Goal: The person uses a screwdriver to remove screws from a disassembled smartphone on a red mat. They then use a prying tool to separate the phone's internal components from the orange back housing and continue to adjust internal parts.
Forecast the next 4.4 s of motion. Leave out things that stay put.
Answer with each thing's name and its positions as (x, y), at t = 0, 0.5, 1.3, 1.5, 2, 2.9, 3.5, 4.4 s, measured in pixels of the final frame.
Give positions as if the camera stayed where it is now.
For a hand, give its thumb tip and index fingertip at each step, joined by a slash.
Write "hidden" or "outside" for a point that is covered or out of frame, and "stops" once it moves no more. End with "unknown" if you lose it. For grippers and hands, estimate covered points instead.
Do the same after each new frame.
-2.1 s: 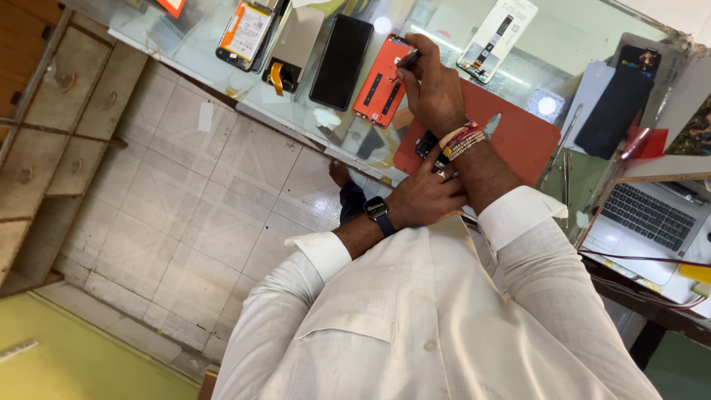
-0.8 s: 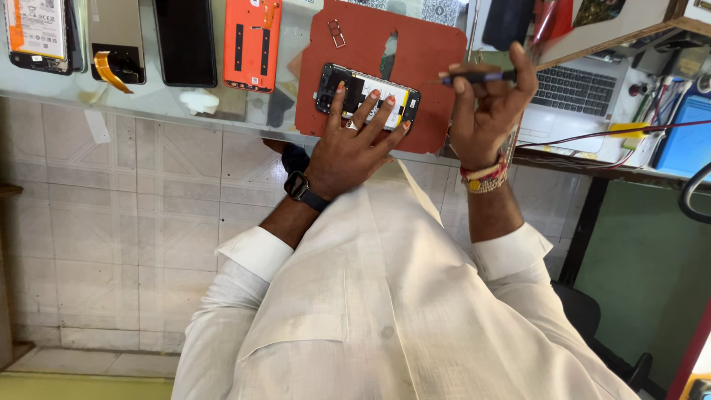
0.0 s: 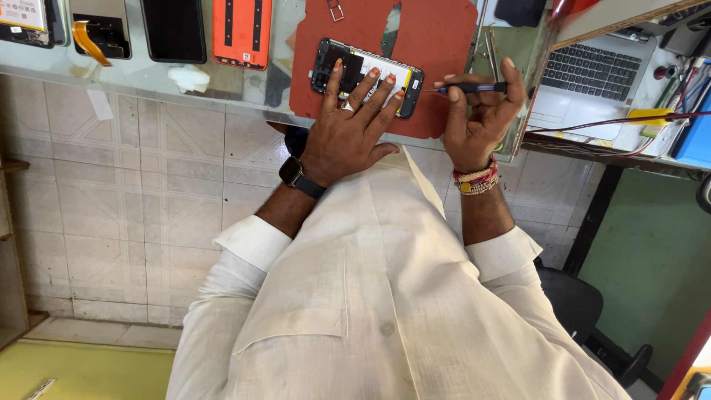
black and purple precision screwdriver: (469, 88) (463, 88) (443, 86) (441, 91) (435, 88) hidden hidden outside
left hand: (397, 152)/(399, 96) (399, 154)/(401, 99) (398, 154)/(393, 102) (396, 154)/(397, 105) (396, 155)/(392, 102) (405, 161)/(414, 121) (403, 153)/(414, 118) (391, 142)/(402, 115)
right hand: (456, 88)/(507, 60) (448, 89)/(495, 62) (436, 83)/(460, 44) (425, 94)/(450, 59) (436, 78)/(442, 52) (436, 100)/(448, 65) (435, 98)/(450, 61) outside

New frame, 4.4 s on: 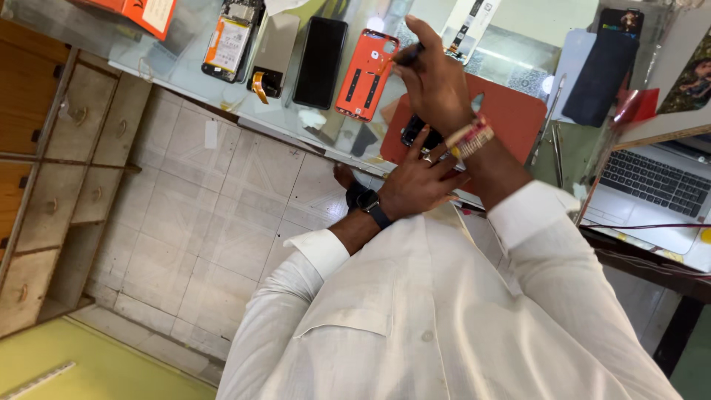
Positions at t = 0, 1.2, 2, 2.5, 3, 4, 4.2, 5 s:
black and purple precision screwdriver: (404, 56) (412, 38) (387, 43) (391, 42) (364, 64) (433, 72) (463, 83) (508, 128)
right hand: (400, 67)/(413, 19) (405, 46)/(420, 2) (382, 54)/(389, 10) (387, 51)/(397, 3) (369, 65)/(366, 58) (429, 77)/(431, 68) (454, 87)/(459, 84) (506, 132)/(504, 124)

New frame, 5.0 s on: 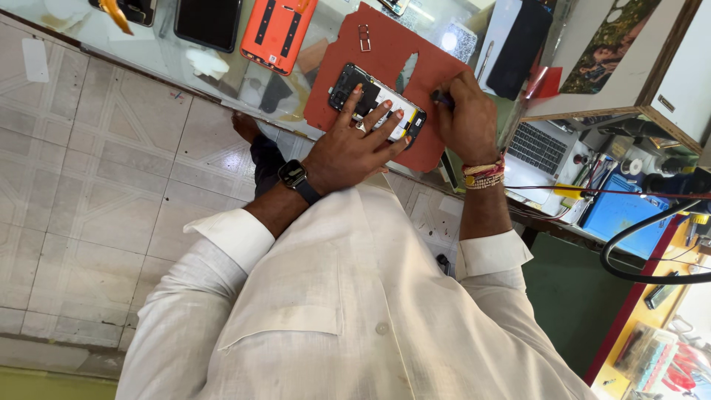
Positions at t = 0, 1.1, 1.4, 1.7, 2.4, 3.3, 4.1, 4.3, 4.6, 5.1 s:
black and purple precision screwdriver: (443, 99) (418, 130) (417, 131) (420, 134) (460, 125) (450, 126) (439, 117) (433, 122) stops
right hand: (440, 103)/(440, 94) (427, 129)/(422, 119) (421, 127)/(419, 119) (430, 135)/(418, 120) (447, 125)/(496, 108) (439, 124)/(480, 105) (431, 117)/(454, 90) (415, 122)/(447, 96) (417, 125)/(450, 96) (420, 119)/(442, 94)

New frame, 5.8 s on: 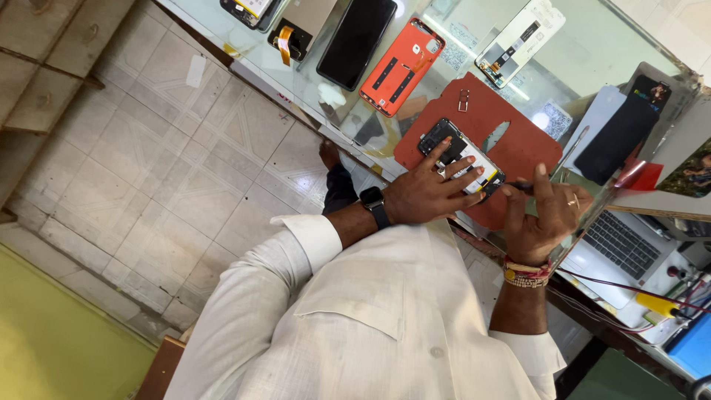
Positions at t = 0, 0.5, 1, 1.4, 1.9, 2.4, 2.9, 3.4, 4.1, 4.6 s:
black and purple precision screwdriver: (519, 187) (514, 183) (467, 100) (434, 81) (457, 70) (452, 70) (472, 68) (588, 157) (544, 188) (542, 187)
left hand: (462, 210)/(478, 196) (458, 217)/(478, 197) (453, 211)/(474, 205) (451, 213)/(465, 214) (455, 216)/(469, 217) (454, 216)/(469, 216) (459, 213)/(474, 210) (469, 198)/(490, 181) (461, 203)/(491, 165) (458, 202)/(489, 175)
right hand: (511, 184)/(537, 166) (505, 179)/(531, 161) (450, 109)/(487, 71) (426, 85)/(446, 53) (441, 72)/(470, 43) (439, 71)/(465, 43) (451, 70)/(481, 44) (572, 154)/(641, 151) (528, 184)/(579, 181) (525, 182)/(573, 179)

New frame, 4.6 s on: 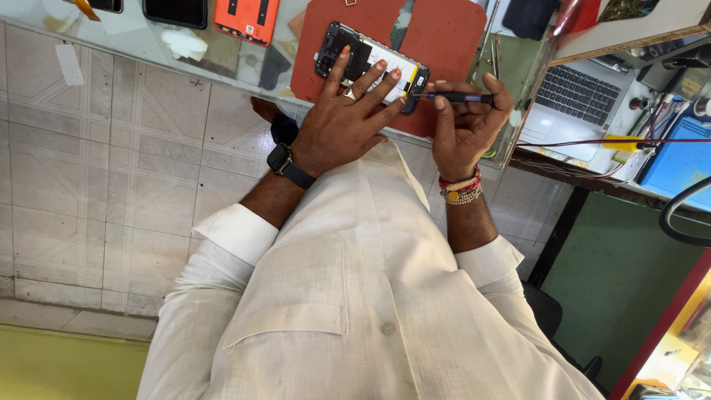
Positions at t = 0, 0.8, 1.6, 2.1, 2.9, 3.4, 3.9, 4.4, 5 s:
black and purple precision screwdriver: (458, 97) (407, 101) (416, 95) (405, 81) (389, 61) (274, 49) (286, 39) (462, 18) (454, 46)
left hand: (384, 143)/(402, 103) (378, 133)/(393, 106) (381, 140)/(393, 109) (385, 139)/(406, 109) (382, 148)/(399, 131) (377, 155)/(389, 150) (380, 153)/(393, 146) (388, 138)/(404, 118) (376, 150)/(397, 113)
right hand: (441, 97)/(486, 76) (414, 101)/(426, 76) (421, 96)/(431, 61) (413, 97)/(423, 71) (371, 72)/(405, 23) (271, 58)/(255, 3) (277, 50)/outside (454, 16)/outside (444, 46)/(508, 13)

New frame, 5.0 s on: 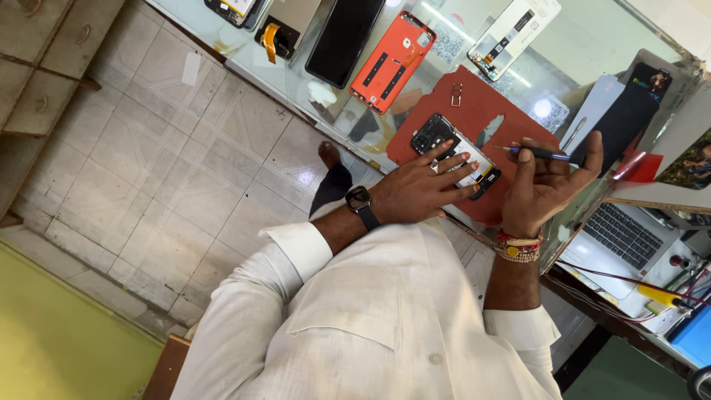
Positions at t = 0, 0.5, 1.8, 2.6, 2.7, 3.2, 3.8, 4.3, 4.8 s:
black and purple precision screwdriver: (538, 153) (558, 190) (546, 230) (527, 214) (525, 213) (521, 206) stops
left hand: (443, 214)/(473, 189) (400, 117)/(395, 106) (409, 90)/(404, 90) (413, 86)/(407, 80) (412, 86)/(406, 84) (423, 95)/(420, 88) (433, 113)/(427, 110) (455, 129)/(456, 127) (457, 125)/(463, 121)
right hand: (529, 151)/(591, 143) (557, 192)/(597, 177) (535, 210)/(541, 217) (516, 197)/(521, 200) (515, 197)/(520, 199) (513, 190)/(519, 190) stops

